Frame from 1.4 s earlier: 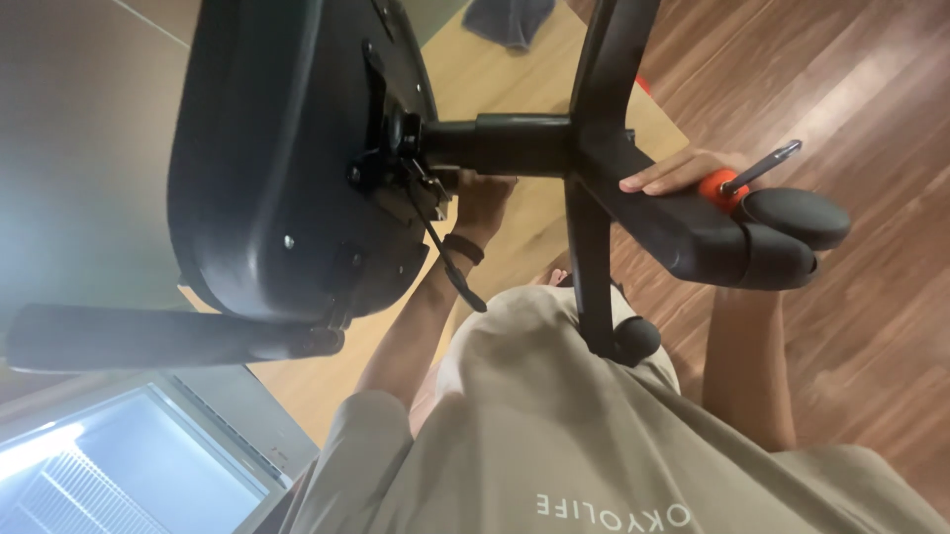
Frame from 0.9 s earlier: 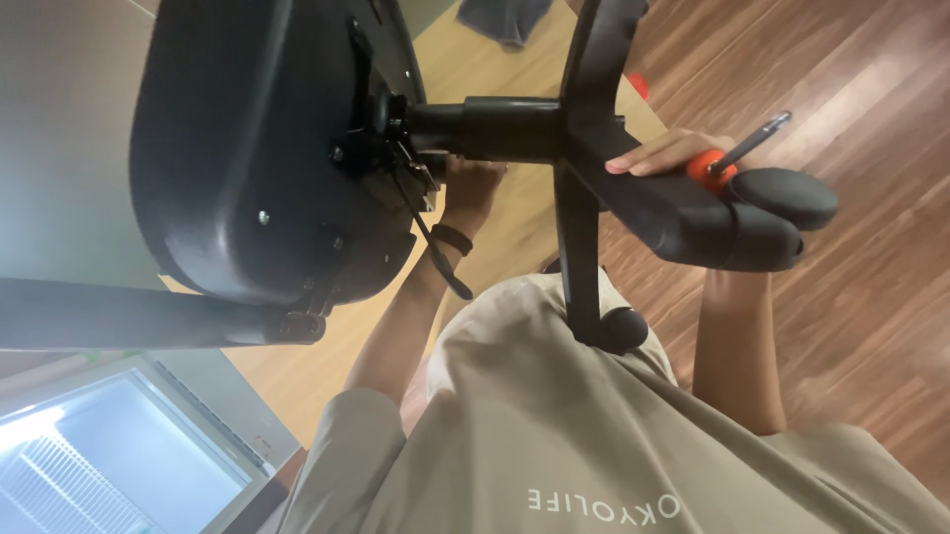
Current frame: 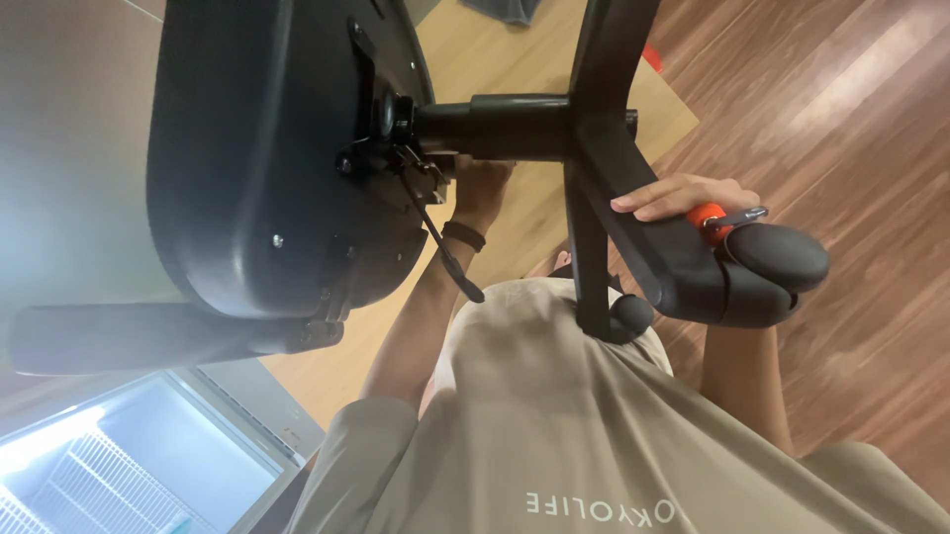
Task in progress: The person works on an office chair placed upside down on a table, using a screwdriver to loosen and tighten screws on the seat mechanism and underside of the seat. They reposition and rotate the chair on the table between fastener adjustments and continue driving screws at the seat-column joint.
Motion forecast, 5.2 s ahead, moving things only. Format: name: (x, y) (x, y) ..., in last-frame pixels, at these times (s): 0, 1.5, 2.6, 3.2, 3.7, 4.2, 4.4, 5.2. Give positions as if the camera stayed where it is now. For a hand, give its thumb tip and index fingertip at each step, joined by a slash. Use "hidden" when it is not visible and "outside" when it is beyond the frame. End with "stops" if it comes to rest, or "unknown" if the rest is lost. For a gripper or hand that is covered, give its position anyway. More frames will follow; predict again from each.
black office chair: (389, 119) (403, 116) (413, 118) (403, 125) (404, 118) (407, 120) (405, 118) (410, 125)
orange-handled screwdriver: (723, 221) (714, 178) (568, 205) (558, 179) (560, 169) stops
left hand: (504, 157)/(506, 151) (502, 159)/(512, 151) (491, 136)/(508, 123) (510, 164)/(514, 150) (507, 167)/(516, 148) (506, 168)/(511, 148) (506, 164)/(512, 147) (533, 168)/(533, 148)
right hand: (653, 254)/(645, 215) (677, 214)/(687, 171) (630, 240)/(630, 217) (625, 227)/(632, 182) (622, 203)/(619, 174) (619, 199)/(614, 173) (616, 197)/(609, 172) (636, 165)/(628, 168)

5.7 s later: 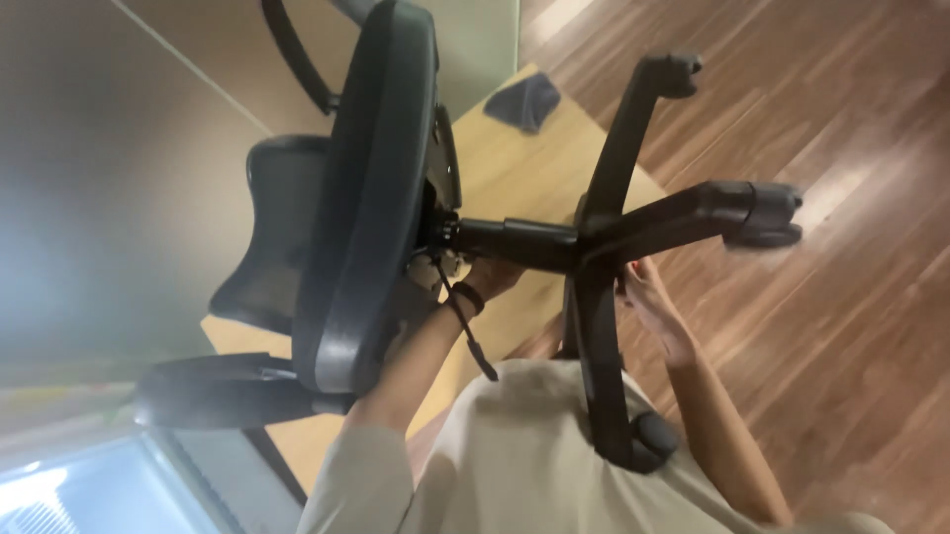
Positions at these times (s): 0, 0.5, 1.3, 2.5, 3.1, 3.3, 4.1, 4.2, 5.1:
black office chair: (432, 228) (442, 224) (446, 216) (454, 215) (455, 217) (455, 212) (464, 209) stops
orange-handled screwdriver: (601, 261) (629, 276) (562, 268) (566, 273) (569, 275) (569, 269) (574, 263) (575, 262) (581, 259)
left hand: (530, 261)/(537, 241) (522, 273)/(537, 259) (508, 276)/(506, 255) (512, 276)/(511, 244) (513, 278)/(512, 248) (513, 270)/(511, 252) (521, 267)/(521, 235) stops
right hand: (623, 254)/(619, 250) (627, 263)/(619, 255) (622, 264)/(616, 275) (621, 281)/(620, 278) (623, 269)/(613, 275) (629, 283)/(637, 255) (635, 266)/(627, 265) (636, 261)/(627, 266) (642, 249)/(630, 245)

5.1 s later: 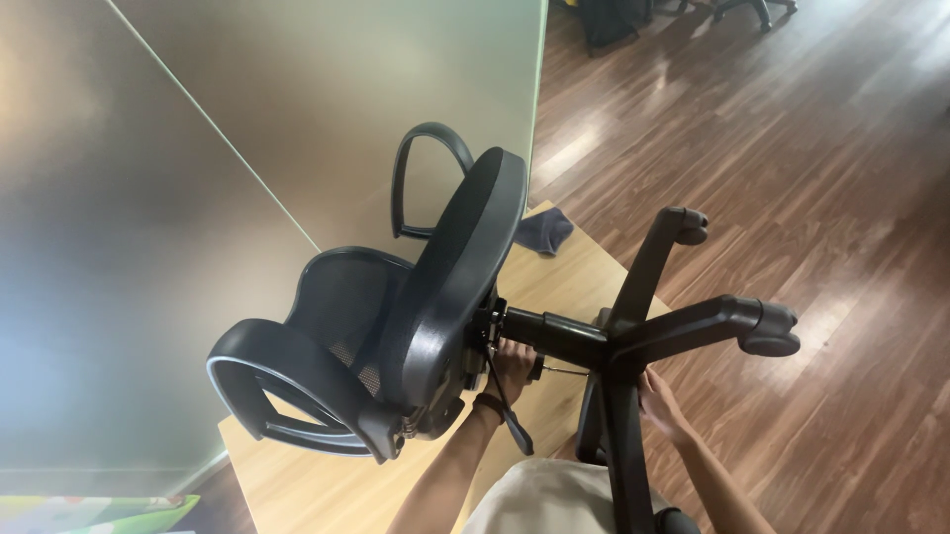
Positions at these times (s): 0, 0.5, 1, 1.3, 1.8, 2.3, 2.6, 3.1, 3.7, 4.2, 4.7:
right hand: (639, 367)/(628, 363) (636, 367)/(631, 354) (638, 374)/(642, 346) (636, 371)/(634, 361) (633, 383)/(624, 377) (633, 382)/(625, 378) (638, 373)/(615, 379) (636, 368)/(625, 384) (637, 367)/(622, 368) (636, 369)/(623, 375) (638, 370)/(630, 353)

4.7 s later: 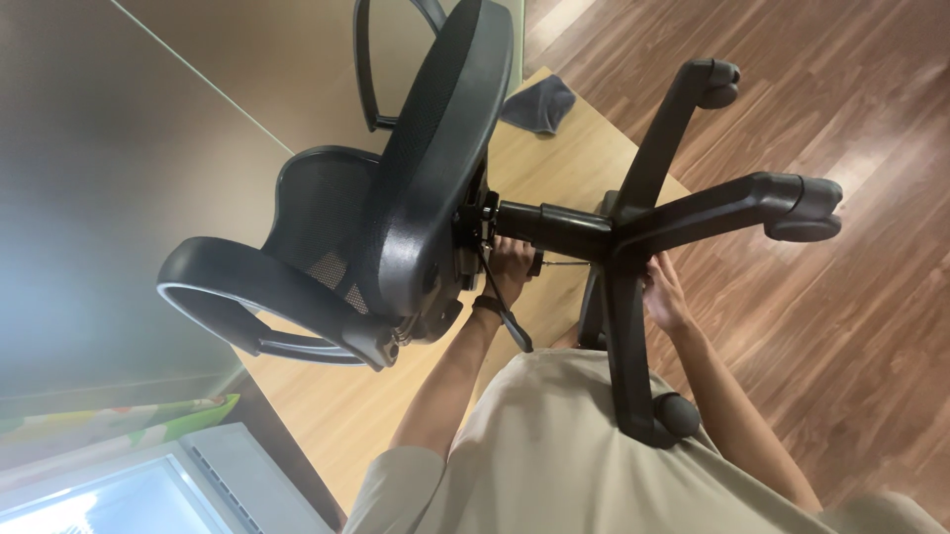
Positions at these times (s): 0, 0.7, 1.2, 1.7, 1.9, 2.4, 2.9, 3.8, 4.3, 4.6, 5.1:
right hand: (651, 256)/(642, 238) (650, 257)/(646, 257) (644, 260)/(630, 261) (650, 257)/(633, 259) (653, 260)/(646, 254) (648, 260)/(635, 258) (648, 254)/(636, 256) (643, 258)/(634, 243) (640, 253)/(622, 263) (640, 256)/(631, 257) (646, 256)/(634, 254)

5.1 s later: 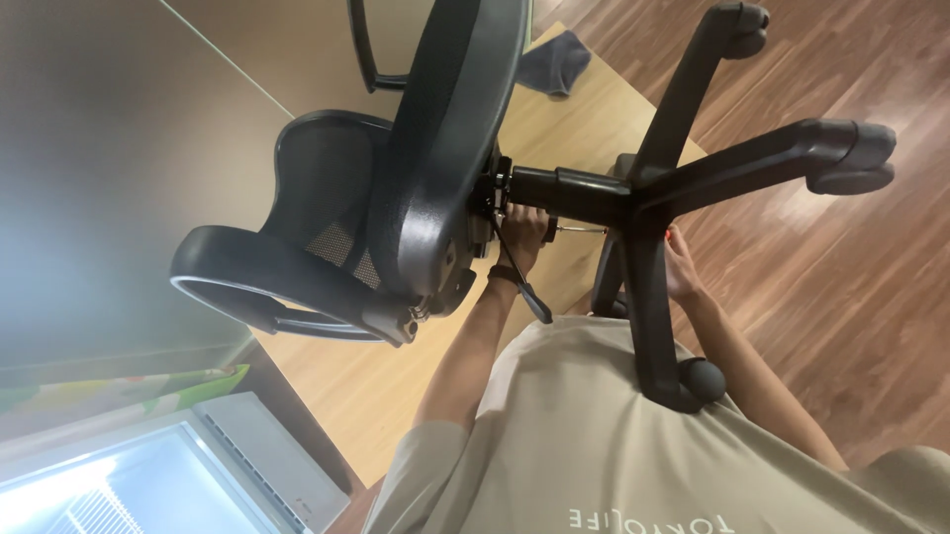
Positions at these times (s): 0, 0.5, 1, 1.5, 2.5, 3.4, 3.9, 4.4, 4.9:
right hand: (660, 230)/(647, 228) (659, 225)/(645, 212) (662, 223)/(653, 204) (658, 220)/(654, 198) (658, 208)/(652, 202) (663, 215)/(662, 206) (656, 222)/(652, 215) stops

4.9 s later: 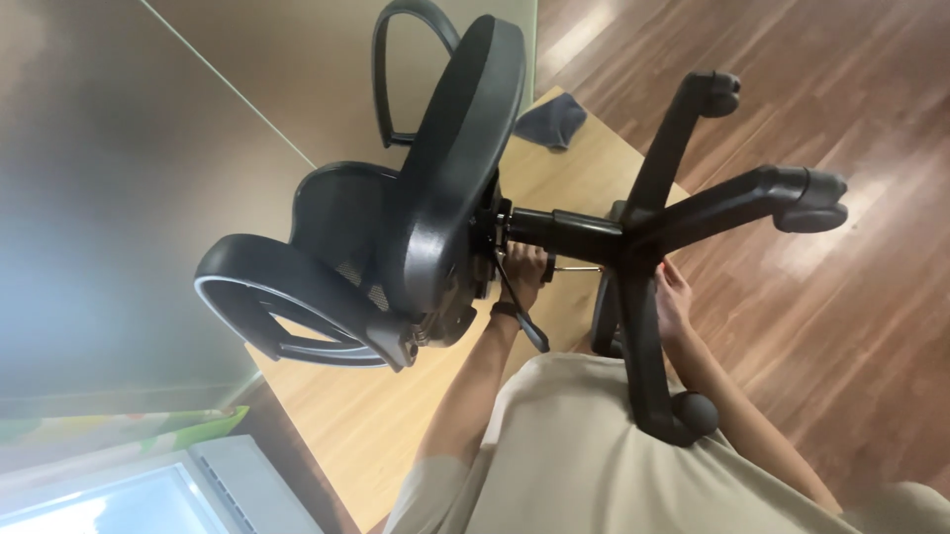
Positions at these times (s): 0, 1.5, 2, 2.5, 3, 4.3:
right hand: (657, 264)/(650, 253) (653, 269)/(647, 258) (651, 264)/(641, 254) (651, 264)/(640, 261) (647, 266)/(642, 271) (646, 257)/(634, 263)

